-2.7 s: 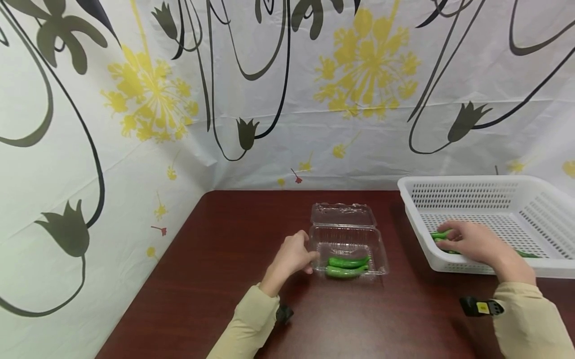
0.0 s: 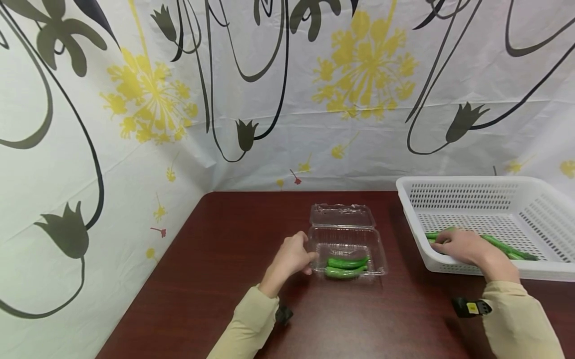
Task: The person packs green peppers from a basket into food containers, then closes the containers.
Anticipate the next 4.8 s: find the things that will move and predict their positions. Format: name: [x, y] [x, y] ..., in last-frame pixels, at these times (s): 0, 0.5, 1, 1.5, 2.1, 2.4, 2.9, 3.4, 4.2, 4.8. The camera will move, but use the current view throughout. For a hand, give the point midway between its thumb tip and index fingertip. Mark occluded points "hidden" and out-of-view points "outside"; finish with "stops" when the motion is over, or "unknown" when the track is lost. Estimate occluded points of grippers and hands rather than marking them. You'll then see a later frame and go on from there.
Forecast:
green pepper: [435, 235] [434, 236] [436, 236] [440, 235] [444, 236] [443, 231] [445, 224] [447, 217] [448, 202] [441, 199]
right hand: [438, 246] [439, 243] [446, 240] [446, 228] [450, 213] [453, 212] [466, 209] [477, 206] [480, 199] [470, 201]

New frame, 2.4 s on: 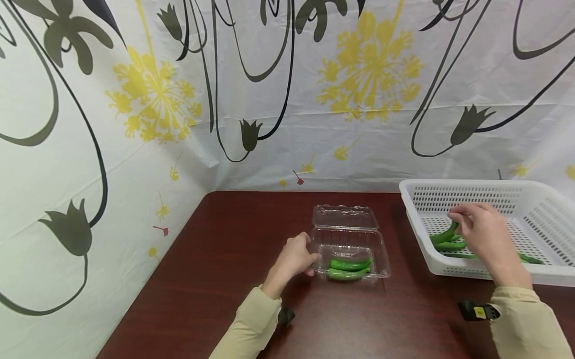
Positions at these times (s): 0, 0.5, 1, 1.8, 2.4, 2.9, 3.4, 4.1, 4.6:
green pepper: [447, 233] [450, 227] [452, 220] [453, 205] [446, 201] [439, 200] [431, 202] [412, 208] [405, 212]
right hand: [458, 214] [471, 212] [483, 209] [485, 202] [475, 204] [465, 207] [455, 209] [437, 215] [430, 218]

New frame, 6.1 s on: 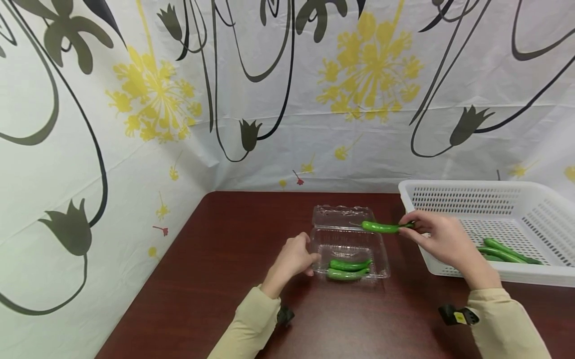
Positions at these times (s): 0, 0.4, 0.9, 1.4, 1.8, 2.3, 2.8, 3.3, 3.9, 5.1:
green pepper: [383, 228] [376, 233] [370, 238] [364, 243] [361, 246] [357, 250] [354, 258] [352, 259] [349, 260] [345, 260]
right hand: [406, 231] [400, 234] [392, 238] [387, 241] [384, 244] [379, 248] [375, 253] [373, 254] [368, 258] [364, 261]

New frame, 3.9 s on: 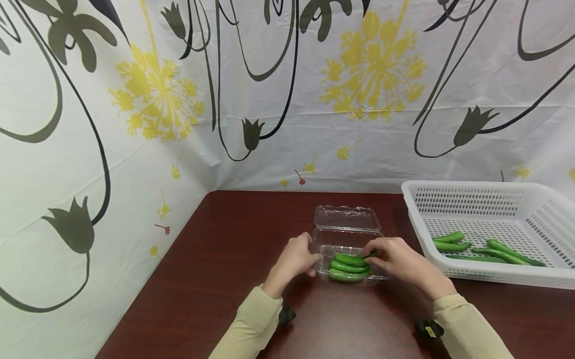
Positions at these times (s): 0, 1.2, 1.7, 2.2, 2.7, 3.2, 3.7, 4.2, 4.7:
right hand: [371, 259] [367, 261] [366, 261] [367, 264] [367, 263] [367, 260] [372, 254] [377, 249] [384, 244]

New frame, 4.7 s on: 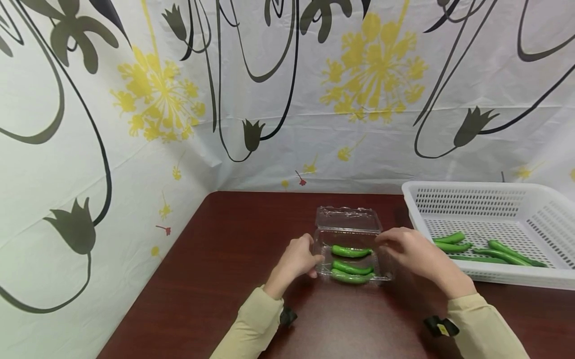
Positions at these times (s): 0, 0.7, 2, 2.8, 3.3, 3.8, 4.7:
right hand: [385, 245] [391, 240] [407, 233] [415, 231] [413, 233] [408, 232] [421, 229]

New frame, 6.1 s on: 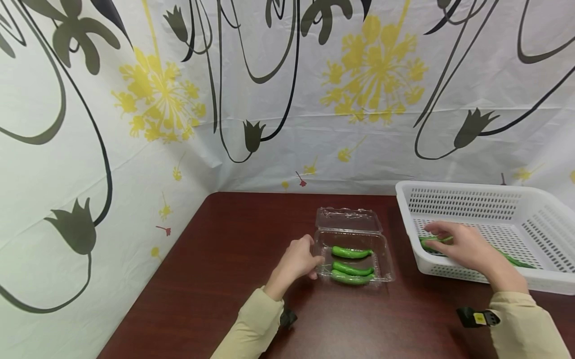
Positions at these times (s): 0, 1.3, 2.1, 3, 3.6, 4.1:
right hand: [429, 236] [435, 246] [443, 247] [445, 248] unknown

